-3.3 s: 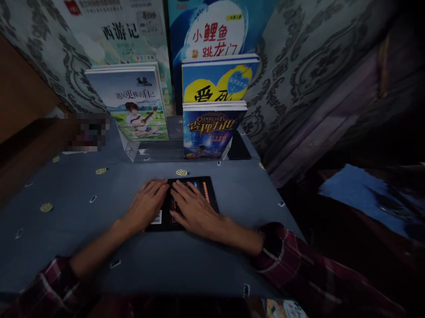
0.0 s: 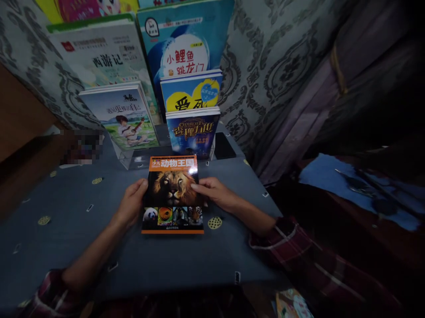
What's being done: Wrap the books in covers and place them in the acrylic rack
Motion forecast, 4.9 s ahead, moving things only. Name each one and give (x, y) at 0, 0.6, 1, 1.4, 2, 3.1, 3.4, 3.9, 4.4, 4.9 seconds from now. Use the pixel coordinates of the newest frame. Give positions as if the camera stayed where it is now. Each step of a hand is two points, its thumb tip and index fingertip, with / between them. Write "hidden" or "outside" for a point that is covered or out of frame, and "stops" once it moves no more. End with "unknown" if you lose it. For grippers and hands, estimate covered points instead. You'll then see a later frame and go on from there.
black and orange lion book: (173, 193) (179, 203) (179, 204) (180, 205) (179, 205) stops
left hand: (155, 180)/(151, 188) (157, 187)/(158, 189) (157, 189)/(161, 185) (157, 190)/(163, 184) (157, 190)/(162, 185) (189, 207)/(205, 207) (187, 224)/(210, 231) (166, 210)/(175, 196) stops
right hand: (189, 186)/(195, 196) (185, 194)/(198, 201) (178, 187)/(176, 191) (159, 194)/(153, 180) (180, 186)/(174, 177) (194, 178)/(185, 171) (195, 178)/(185, 171) (186, 189)/(176, 185) (166, 261)/(156, 260) (199, 241)/(189, 238)

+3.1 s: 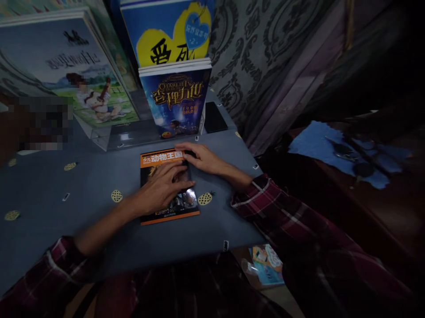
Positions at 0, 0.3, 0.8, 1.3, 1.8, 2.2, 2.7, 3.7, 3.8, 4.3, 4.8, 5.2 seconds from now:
black and orange lion book: (167, 184) (168, 184) (166, 184) (165, 183) (164, 184) (146, 187) (143, 182) (145, 181) (145, 181) (145, 181) (139, 181) (144, 180)
left hand: (178, 186)/(195, 184) (177, 202)/(200, 207) (153, 191)/(162, 176) (150, 192)/(160, 178) (151, 193)/(160, 178) (155, 182)/(155, 176) (173, 179)/(170, 174) (173, 177)/(172, 177) (173, 177)/(172, 176) (174, 181)/(171, 176) (169, 178)/(166, 170) (158, 171)/(161, 163)
right hand: (182, 155)/(171, 148) (183, 155)/(171, 148) (174, 168)/(163, 164) (156, 241)/(146, 241) (189, 219)/(179, 217) (137, 274)/(131, 268) (188, 142)/(183, 149) (183, 149)/(178, 157) (183, 149)/(178, 158) (180, 166)/(178, 172) (178, 165)/(172, 167) (169, 157)/(161, 156)

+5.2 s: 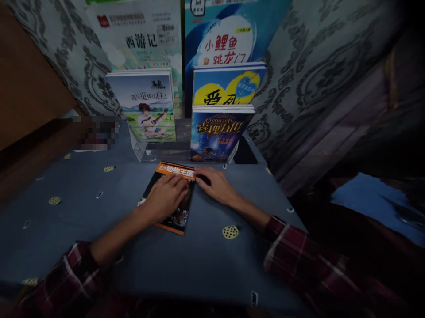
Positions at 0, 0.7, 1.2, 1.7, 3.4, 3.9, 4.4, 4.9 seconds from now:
left hand: (185, 189)/(188, 182) (174, 231)/(181, 215) (169, 228)/(178, 219) (170, 232)/(178, 220) (158, 175)/(157, 168) (156, 172)/(157, 171) unknown
right hand: (198, 178)/(190, 175) (190, 199)/(181, 194) (182, 221)/(174, 219) (175, 229)/(176, 223) (180, 232)/(178, 206) (188, 204)/(182, 191) (181, 190)/(183, 184) (182, 192)/(183, 186)

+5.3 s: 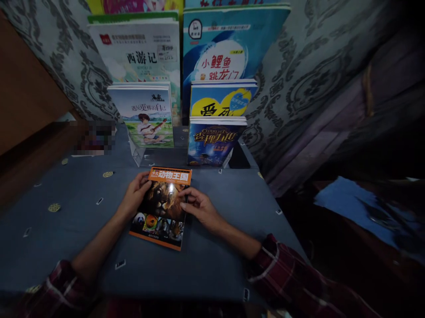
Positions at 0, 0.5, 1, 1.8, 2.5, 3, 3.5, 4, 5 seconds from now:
black and orange lion book: (163, 207) (169, 206) (166, 208) (170, 210) (157, 213) (156, 205) stops
left hand: (155, 180)/(152, 174) (166, 191)/(168, 184) (182, 205)/(180, 195) (183, 206)/(180, 201) (163, 175)/(164, 174) (168, 178)/(172, 175) (170, 186)/(181, 181) (176, 199)/(193, 204) (178, 200)/(191, 202)
right hand: (178, 205)/(179, 196) (182, 200)/(189, 176) (180, 210)/(173, 191) (184, 200)/(177, 193) (187, 195)/(185, 194) (188, 200)/(185, 195) (187, 203)/(184, 192) (191, 205)/(184, 191) (191, 205)/(182, 200)

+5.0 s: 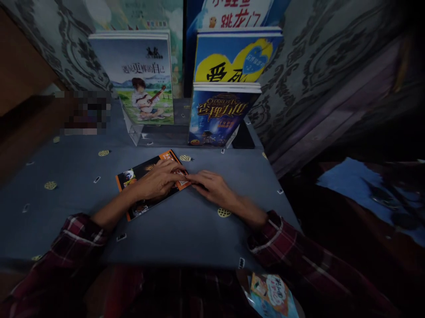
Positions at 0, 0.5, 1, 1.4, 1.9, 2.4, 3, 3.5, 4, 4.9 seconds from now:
black and orange lion book: (154, 184) (149, 180) (150, 179) (152, 179) (151, 179) (148, 178) (145, 180) (145, 178) stops
left hand: (177, 179)/(191, 181) (173, 172)/(181, 166) (168, 168)/(177, 162) (164, 167)/(175, 163) (161, 173)/(171, 166) (109, 206)/(118, 195) (138, 228)/(153, 215) (140, 226)/(153, 218) (139, 221)/(152, 214) (137, 163)/(130, 162)
right hand: (192, 184)/(182, 179) (185, 167)/(177, 166) (181, 160)/(174, 160) (175, 185)/(163, 183) (157, 224)/(146, 225) (158, 224)/(147, 224) (163, 215)/(146, 194) (163, 218)/(143, 211) (177, 177)/(164, 172) (177, 172)/(179, 166)

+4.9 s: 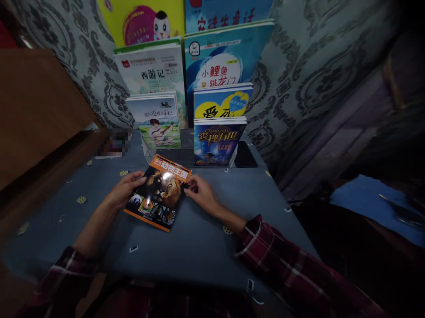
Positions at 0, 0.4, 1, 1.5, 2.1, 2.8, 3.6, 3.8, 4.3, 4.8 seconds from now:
black and orange lion book: (158, 193) (167, 177) (170, 203) stops
left hand: (152, 180)/(146, 179) (151, 169)/(151, 168) (150, 203)/(158, 204) (161, 191)/(167, 185) (177, 180)/(186, 175) (175, 194)/(189, 190) (177, 233)/(197, 230) (182, 235)/(196, 229) (176, 232)/(187, 223) (145, 215)/(169, 208)
right hand: (185, 189)/(186, 184) (186, 181)/(183, 178) (194, 207)/(181, 202) (193, 212)/(182, 207) (192, 210)/(182, 206) (196, 200)/(186, 185) (195, 202)/(185, 197) (188, 205)/(180, 198) (185, 188)/(178, 180) (192, 209)/(180, 201)

